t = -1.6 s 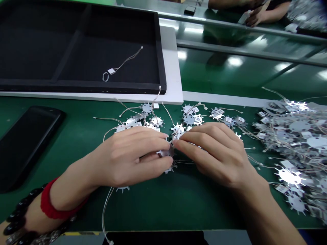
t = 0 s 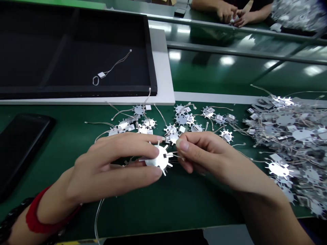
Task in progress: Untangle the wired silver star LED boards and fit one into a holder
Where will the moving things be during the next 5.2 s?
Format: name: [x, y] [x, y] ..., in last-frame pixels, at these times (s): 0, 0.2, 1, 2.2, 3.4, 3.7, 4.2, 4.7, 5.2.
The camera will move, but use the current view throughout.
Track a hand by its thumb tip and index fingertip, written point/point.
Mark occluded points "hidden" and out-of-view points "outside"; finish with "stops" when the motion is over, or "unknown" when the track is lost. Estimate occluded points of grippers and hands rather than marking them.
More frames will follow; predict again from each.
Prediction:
wired silver star LED board: [159, 158] [147, 145] [141, 130] [151, 142] [154, 142] [154, 145] [154, 145] [153, 147] [156, 146]
left hand: [152, 166]/[162, 167] [135, 153]/[139, 167] [148, 128]/[141, 122] [158, 139]/[153, 133] [158, 144]/[154, 136] [159, 146]/[155, 135] [157, 141]/[155, 136] [156, 144]/[156, 138] [153, 143]/[155, 136]
right hand: [174, 146]/[189, 170] [182, 135]/[199, 162] [182, 127]/[177, 124] [163, 149]/[163, 156] [159, 151]/[164, 169] [155, 153]/[156, 163] [158, 162]/[162, 164] [162, 158]/[164, 165] [164, 154]/[164, 162]

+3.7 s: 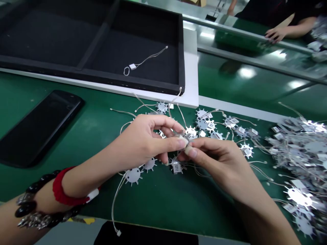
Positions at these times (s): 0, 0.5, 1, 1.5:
left hand: [189, 145]/[185, 133] [188, 140]/[183, 134] [186, 143]/[183, 136] [181, 141]/[182, 134]
right hand: [184, 151]/[180, 161] [188, 161]/[190, 163] [190, 158]/[191, 165] [191, 154]/[190, 162]

